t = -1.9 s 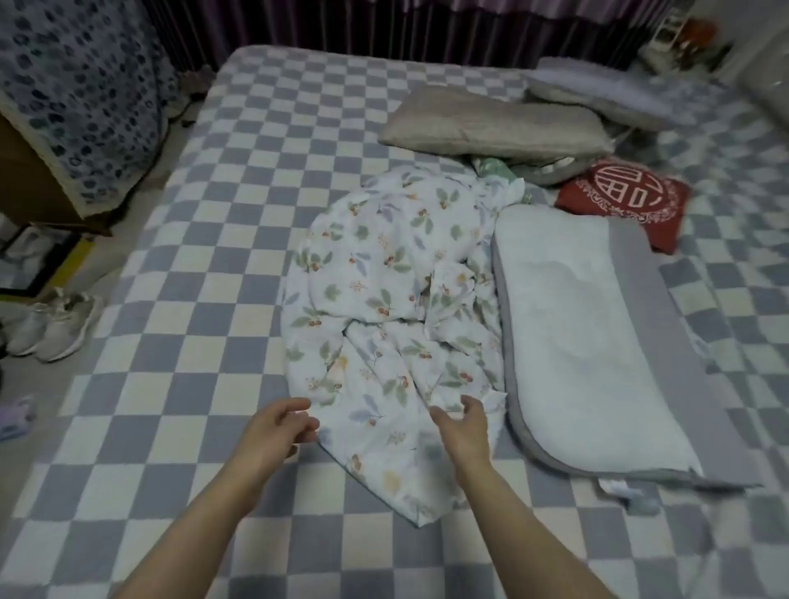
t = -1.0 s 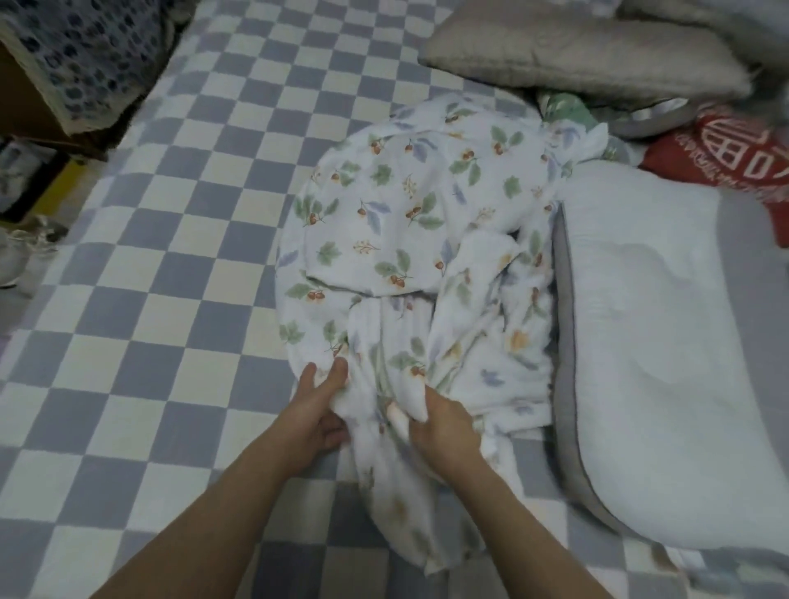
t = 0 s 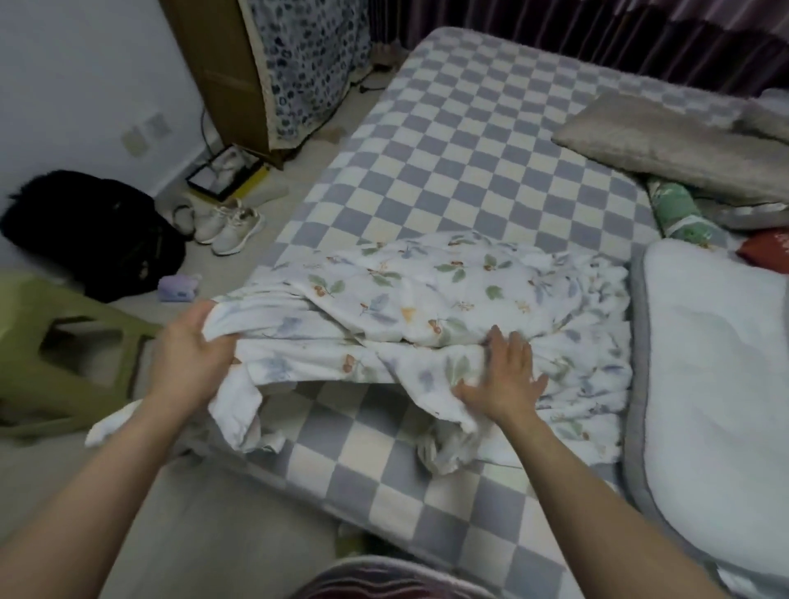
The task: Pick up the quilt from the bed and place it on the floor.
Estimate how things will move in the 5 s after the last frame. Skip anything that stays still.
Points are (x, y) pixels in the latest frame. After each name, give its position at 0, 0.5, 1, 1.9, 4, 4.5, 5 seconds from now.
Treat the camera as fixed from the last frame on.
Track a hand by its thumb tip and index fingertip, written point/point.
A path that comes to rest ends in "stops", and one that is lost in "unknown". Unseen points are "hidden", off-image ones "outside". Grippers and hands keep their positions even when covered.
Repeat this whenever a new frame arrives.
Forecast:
white leaf-print quilt: (419, 333) (416, 333) (423, 322) (460, 311) hidden hidden (347, 337)
left hand: (230, 331)/(242, 307) (235, 332)/(243, 309) (306, 319)/(318, 320) (434, 326)/(416, 284) unknown
right hand: (454, 382)/(499, 326) (510, 348)/(510, 345) (444, 272)/(448, 275) (542, 329)/(550, 325) unknown

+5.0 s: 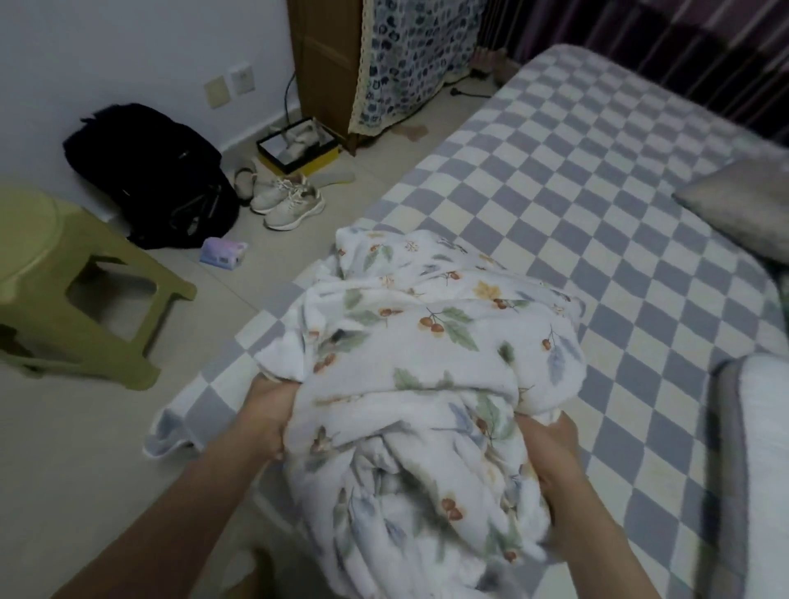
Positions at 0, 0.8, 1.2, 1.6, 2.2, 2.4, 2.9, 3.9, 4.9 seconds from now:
white leaf-print quilt: (425, 395) (193, 252) outside outside (65, 275) (71, 281) (49, 296) (106, 286) (106, 286)
left hand: (320, 379)/(319, 364) outside unknown
right hand: (502, 407)/(513, 397) outside outside unknown

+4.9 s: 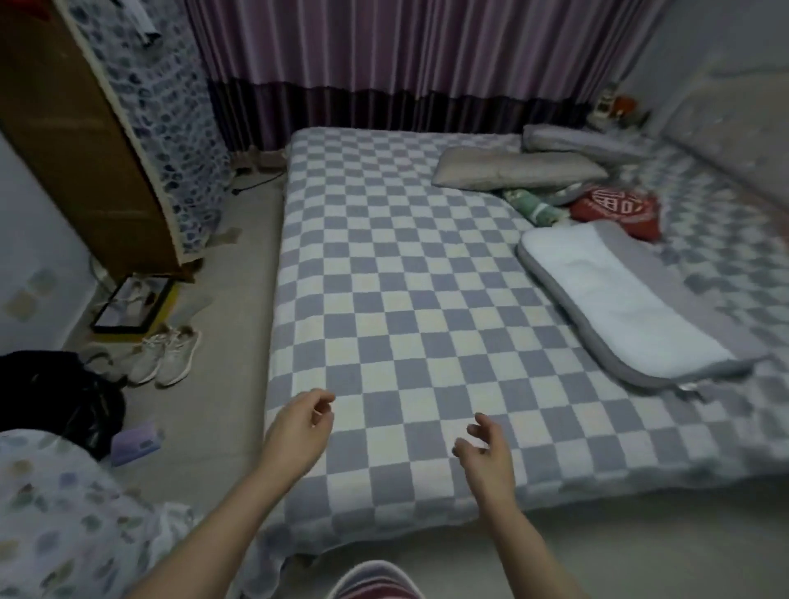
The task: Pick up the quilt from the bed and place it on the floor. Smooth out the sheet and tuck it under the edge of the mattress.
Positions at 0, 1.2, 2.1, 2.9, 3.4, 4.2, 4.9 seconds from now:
grey and white checkered bed sheet: (481, 303) (481, 303) (481, 303) (481, 303) (765, 294) (779, 290) (779, 290)
left hand: (327, 409)/(334, 397) outside outside outside outside outside outside
right hand: (459, 442)/(473, 413) outside outside outside outside outside outside

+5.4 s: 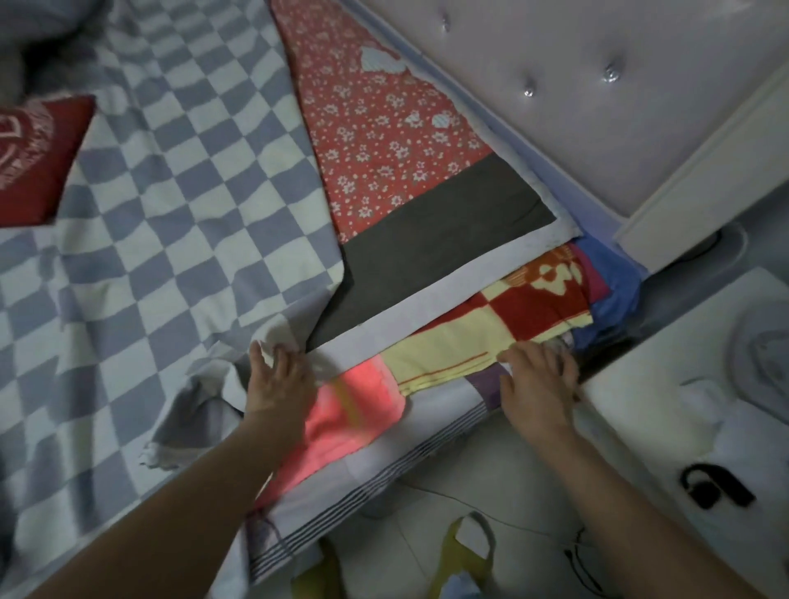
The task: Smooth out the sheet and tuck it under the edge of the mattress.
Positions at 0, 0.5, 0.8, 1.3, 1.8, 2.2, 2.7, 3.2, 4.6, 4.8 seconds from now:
grey and white checkered bed sheet: (160, 272) (69, 288) outside outside outside outside (139, 144) (385, 184) (429, 203) (429, 201)
left hand: (303, 399)/(310, 351) (219, 311)/(217, 329) (82, 266)/(53, 289) outside outside/(96, 155) (306, 217)/(360, 136) (609, 126)/(544, 19) (577, 181)/(598, 171) (527, 151)/(520, 151) (530, 167)/(526, 163)
right hand: (508, 386)/(504, 369) (290, 334)/(256, 381) (274, 273)/(241, 309) (245, 312)/(236, 370) outside (281, 45)/(382, 65) (566, 131)/(617, 68) outside/(775, 249) (648, 284)/(645, 282) (641, 288)/(639, 293)

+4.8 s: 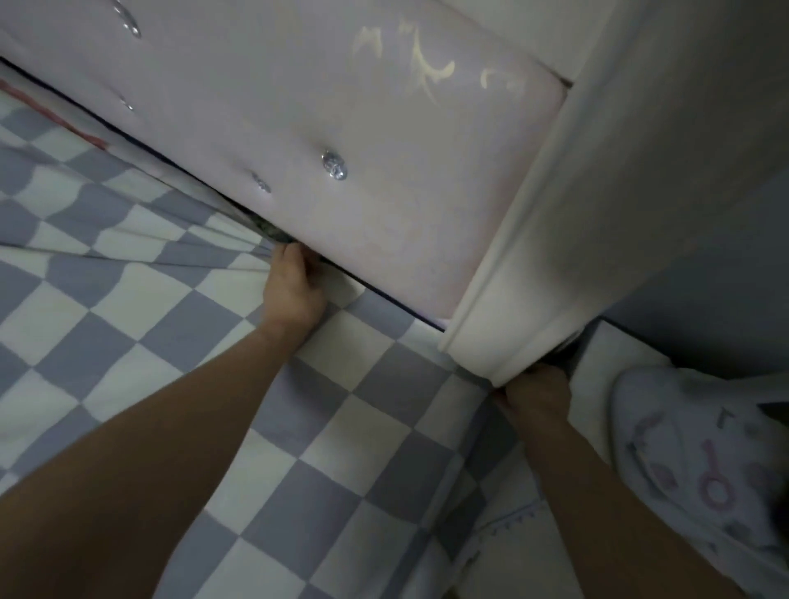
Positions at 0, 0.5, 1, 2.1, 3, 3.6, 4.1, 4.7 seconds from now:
grey and white checkered bed sheet: (185, 358) (67, 446) outside outside outside outside outside (124, 365)
left hand: (312, 276)/(310, 263) (231, 360)/(232, 324) outside outside outside outside (200, 294)/(210, 283) (278, 344)/(267, 307)
right hand: (499, 375)/(499, 380) (476, 424)/(484, 397) (231, 469)/(252, 418) outside (48, 85)/(45, 86) (15, 169)/outside (237, 241)/(221, 209) (467, 388)/(474, 380)

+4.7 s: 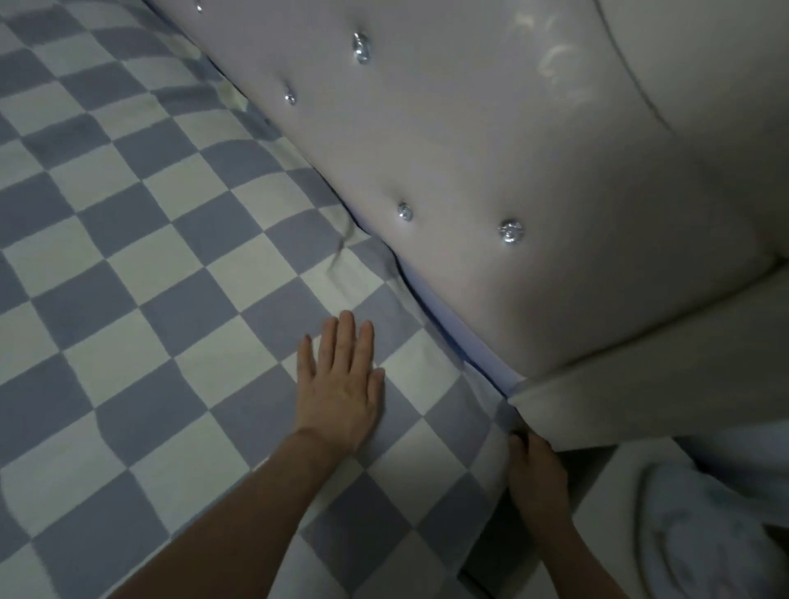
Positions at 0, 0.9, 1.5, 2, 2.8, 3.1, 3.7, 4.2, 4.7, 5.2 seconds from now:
grey and white checkered bed sheet: (210, 333) (270, 321) (284, 338) (244, 325) outside outside outside outside outside (20, 101)
left hand: (386, 361)/(364, 318) (425, 323)/(447, 299) (438, 307)/(428, 304) (440, 327)/(429, 329) (84, 382)/(94, 360) (47, 311)/(40, 277) (126, 125)/(92, 102) (128, 134)/(96, 107) (126, 134)/(92, 105) (119, 118)/(94, 101)
right hand: (513, 439)/(516, 432) (546, 466)/(558, 474) (567, 476)/(573, 488) (530, 465)/(519, 467) (322, 356)/(319, 317) (226, 284)/(221, 262) (162, 134)/(165, 132) (133, 43)/(136, 19) (129, 18)/(141, 22) (146, 116)/(165, 92)

